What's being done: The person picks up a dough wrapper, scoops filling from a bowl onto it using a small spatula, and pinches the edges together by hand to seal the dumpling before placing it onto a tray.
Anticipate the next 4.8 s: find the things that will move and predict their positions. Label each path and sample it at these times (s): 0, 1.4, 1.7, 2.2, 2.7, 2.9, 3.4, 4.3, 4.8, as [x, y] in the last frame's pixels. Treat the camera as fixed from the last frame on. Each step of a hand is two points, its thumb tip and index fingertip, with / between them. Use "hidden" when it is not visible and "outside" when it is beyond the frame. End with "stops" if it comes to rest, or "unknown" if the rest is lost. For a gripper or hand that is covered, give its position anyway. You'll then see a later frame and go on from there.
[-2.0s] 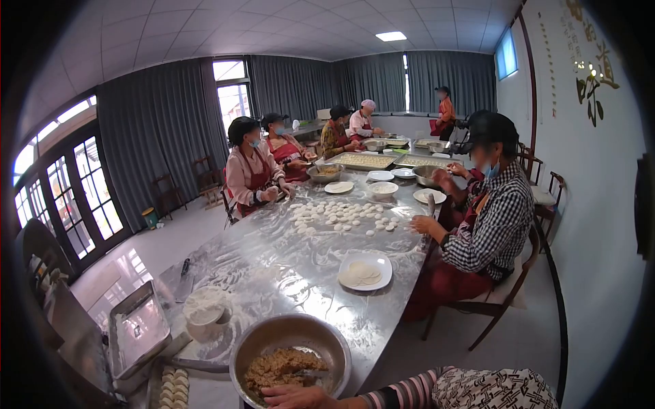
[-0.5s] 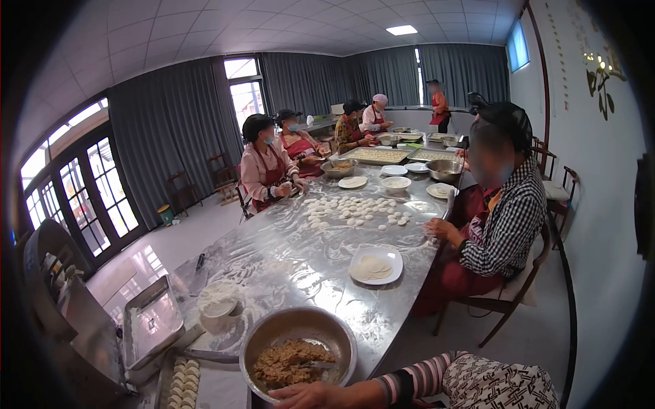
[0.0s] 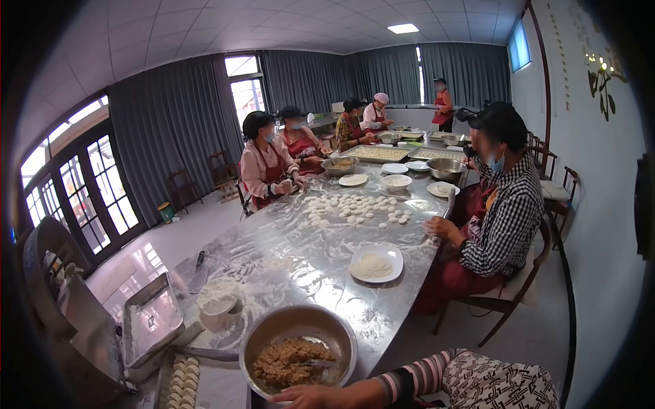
pleated dumpling: hidden hidden hidden outside [290, 406] [289, 404] [288, 403] outside outside
left hand: outside/[295, 402] outside/[291, 399] outside/[291, 397] outside/[287, 394] outside/[285, 392] [278, 405]/[285, 389] outside/[279, 392] outside/[290, 395] outside/[271, 398]
right hand: outside outside [296, 408]/[290, 406] [290, 404]/[286, 402] [294, 399]/[287, 397] [295, 399]/[286, 393] [298, 403]/[285, 387] outside outside/[271, 405]

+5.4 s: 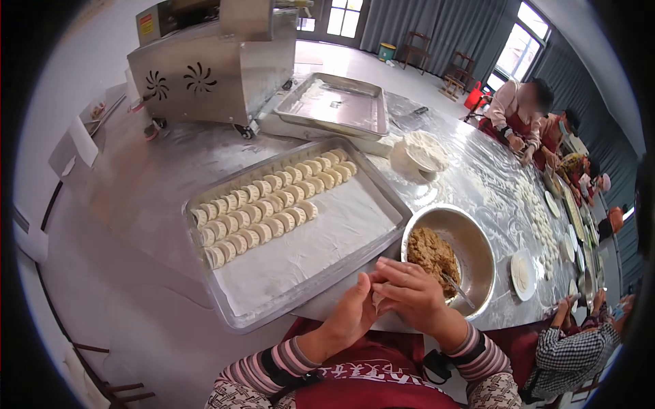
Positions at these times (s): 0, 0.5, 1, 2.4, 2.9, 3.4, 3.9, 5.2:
pleated dumpling: [378, 299] [327, 228] [321, 201] stops
round dough wrapper: hidden hidden hidden hidden hidden hidden [498, 277] [426, 286]
white square plate of wrappers: [523, 274] [523, 274] [523, 274] [523, 274] [521, 277] [500, 284] stops
left hand: [359, 270]/[396, 272] [299, 260]/[328, 259] [303, 268]/[313, 259] [318, 272]/[317, 260] [360, 275]/[358, 261] [368, 278]/[365, 265] [375, 280]/[375, 268] [426, 275]/[428, 271]
right hand: [384, 303]/[378, 287] [334, 230]/[327, 221] [323, 199]/[328, 197] [508, 295]/[509, 297] [506, 289]/[507, 288] [508, 282]/[510, 282] [503, 278]/[506, 278] [460, 299]/[465, 291]

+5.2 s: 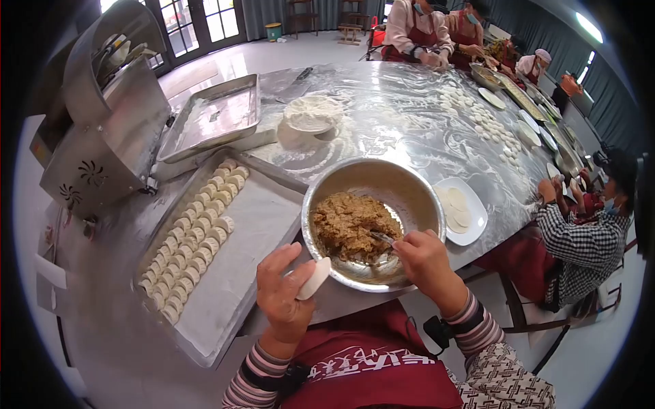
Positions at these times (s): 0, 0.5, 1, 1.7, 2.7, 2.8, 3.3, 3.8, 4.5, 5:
round dough wrapper: [314, 278] [292, 281] [295, 282] [292, 275] [300, 264] [296, 267] [299, 279] [304, 278] [316, 268] [332, 277]
small metal spatula: [389, 240] [368, 233] [365, 250] [368, 250] [369, 258] [365, 256] [363, 257] [332, 274] [327, 300] [358, 280]
left hand: [312, 266]/[308, 263] [300, 277]/[296, 262] [296, 278]/[300, 265] [287, 271]/[294, 259] [268, 253]/[302, 244] [265, 258]/[296, 248] [271, 269]/[298, 263] [275, 266]/[307, 259] [281, 256]/[318, 248] [297, 259]/[336, 254]
right hand: [398, 258]/[398, 248] [387, 248]/[380, 238] [380, 257]/[378, 251] [386, 243]/[381, 241] [385, 265]/[384, 258] [378, 261]/[376, 256] [383, 256]/[378, 254] [372, 291]/[371, 283] [363, 325]/[361, 318] [407, 259]/[402, 258]

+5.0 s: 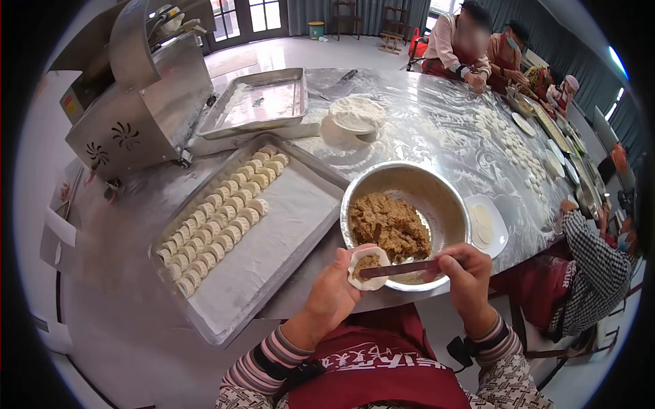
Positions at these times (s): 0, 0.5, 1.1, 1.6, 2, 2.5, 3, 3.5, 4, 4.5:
round dough wrapper: [368, 268] [371, 271] [374, 270] [378, 287] [378, 277] [371, 278] [371, 279] [373, 282] [372, 277] [377, 284]
small metal spatula: [401, 269] [413, 253] [444, 252] stops
left hand: [338, 245]/[375, 246] [347, 245]/[381, 251] [343, 246]/[380, 250] [392, 297]/[389, 267] [382, 287]/[379, 259] [380, 282]/[377, 263] [381, 285]/[377, 265] [380, 288]/[385, 269] [377, 282]/[372, 263] [379, 288]/[385, 265]
right hand: [442, 258]/[437, 257] [442, 238]/[439, 240] [448, 245]/[457, 230] [389, 280]/[395, 269] [387, 287]/[387, 269] [388, 287]/[390, 272] [389, 282]/[390, 275] [390, 279]/[394, 270] [388, 282]/[393, 271] [389, 283]/[394, 275]

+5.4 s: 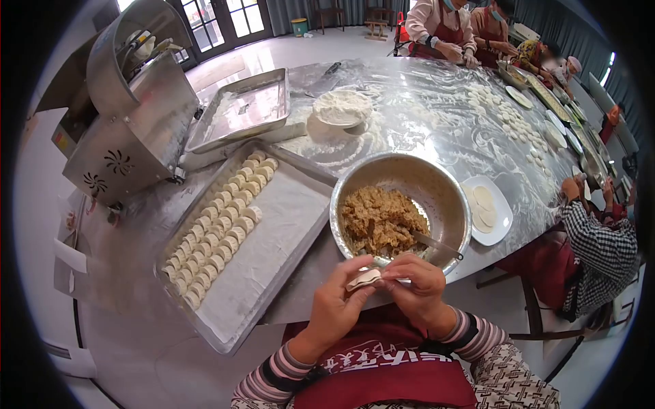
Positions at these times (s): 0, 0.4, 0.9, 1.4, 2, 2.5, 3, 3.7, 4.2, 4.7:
round dough wrapper: [365, 278] [365, 275] [367, 273] [366, 279] [368, 277] [368, 286] [364, 281] hidden hidden [357, 288]
left hand: [371, 286]/[369, 262] [368, 282]/[364, 257] [372, 284]/[367, 254] [370, 285]/[368, 255] [374, 290]/[365, 257] [371, 292]/[375, 259] [373, 292]/[356, 253] [372, 298]/[374, 278] [365, 291]/[363, 270] [365, 289]/[359, 266]
right hand: [379, 284]/[384, 276] [376, 277]/[380, 266] [379, 277]/[387, 268] [376, 276]/[380, 269] [374, 279]/[380, 269] [373, 290]/[375, 283] [366, 289]/[367, 282] [349, 308]/[343, 295] [350, 300]/[340, 288] [352, 300]/[342, 286]

